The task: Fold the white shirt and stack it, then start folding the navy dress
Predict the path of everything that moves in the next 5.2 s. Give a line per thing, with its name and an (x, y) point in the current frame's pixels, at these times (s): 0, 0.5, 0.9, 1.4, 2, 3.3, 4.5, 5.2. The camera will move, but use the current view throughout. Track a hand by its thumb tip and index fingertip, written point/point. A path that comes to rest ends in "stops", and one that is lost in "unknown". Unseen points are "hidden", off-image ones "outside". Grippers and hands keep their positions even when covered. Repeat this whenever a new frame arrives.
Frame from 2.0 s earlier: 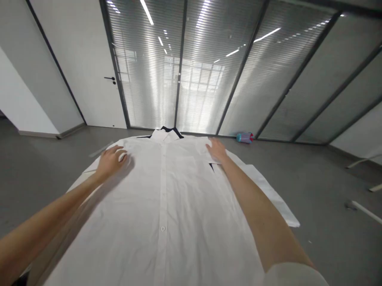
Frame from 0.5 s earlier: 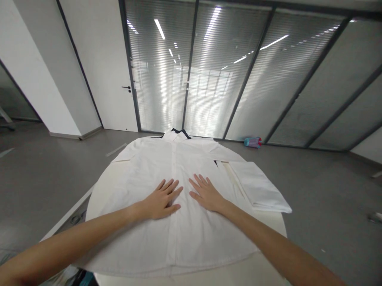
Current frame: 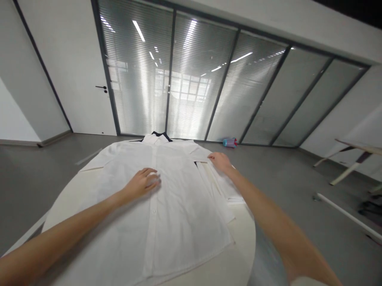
left hand: (157, 183)/(160, 180) (153, 176)/(155, 175) stops
right hand: (210, 159)/(207, 159) (202, 162)/(200, 161) (201, 159)/(200, 159) (205, 152)/(204, 153) (214, 154)/(213, 154) (172, 176)/(164, 173) (172, 176)/(170, 172) (178, 161)/(177, 153)

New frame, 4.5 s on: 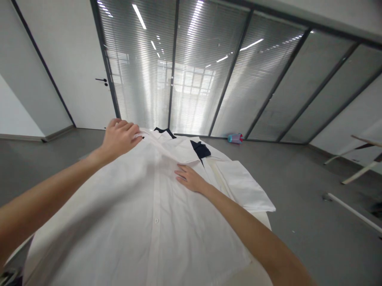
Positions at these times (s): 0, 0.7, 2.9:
left hand: (140, 134)/(136, 134) (106, 202)/(120, 197) (110, 194)/(111, 190)
right hand: (177, 178)/(174, 173) (183, 160)/(182, 151) (178, 151)/(183, 147)

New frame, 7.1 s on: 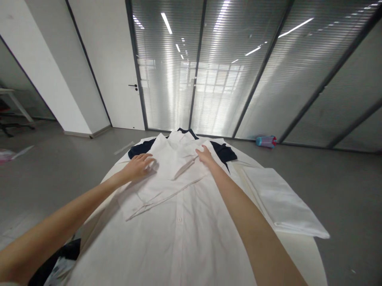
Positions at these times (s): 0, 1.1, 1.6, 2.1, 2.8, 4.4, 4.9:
white button-up shirt: (179, 205) (180, 199) (180, 202) (180, 202) (180, 200) stops
right hand: (197, 150)/(202, 146) (243, 145)/(251, 131) (229, 218)/(222, 216) (229, 213)/(222, 215) (233, 217)/(227, 214) (194, 201)/(194, 184) (193, 200)/(194, 184)

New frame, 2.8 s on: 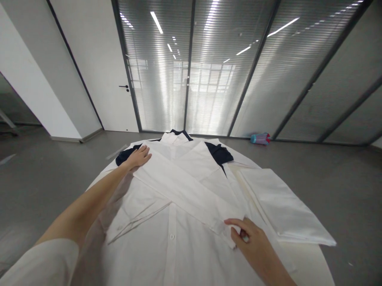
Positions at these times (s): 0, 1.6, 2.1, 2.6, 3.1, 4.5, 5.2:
left hand: (150, 155)/(150, 149) (153, 158)/(148, 151) (167, 139)/(162, 132) (166, 139)/(166, 140) (163, 146)/(164, 148) (167, 154)/(168, 149) (169, 156)/(170, 150)
right hand: (232, 227)/(225, 223) (187, 211)/(188, 191) (187, 211)/(187, 191) unknown

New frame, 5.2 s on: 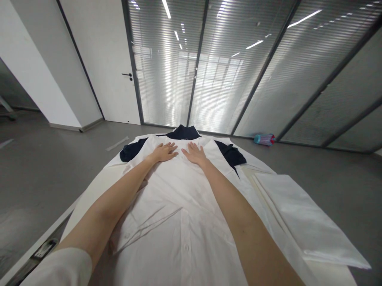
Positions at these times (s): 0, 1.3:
left hand: (177, 153)/(178, 147) outside
right hand: (181, 150)/(188, 144) (232, 177)/(232, 177)

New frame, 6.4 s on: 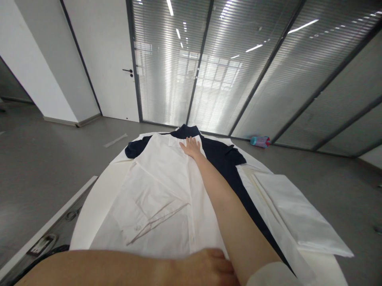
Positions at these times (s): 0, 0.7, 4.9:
left hand: outside outside (148, 155)/(144, 151)

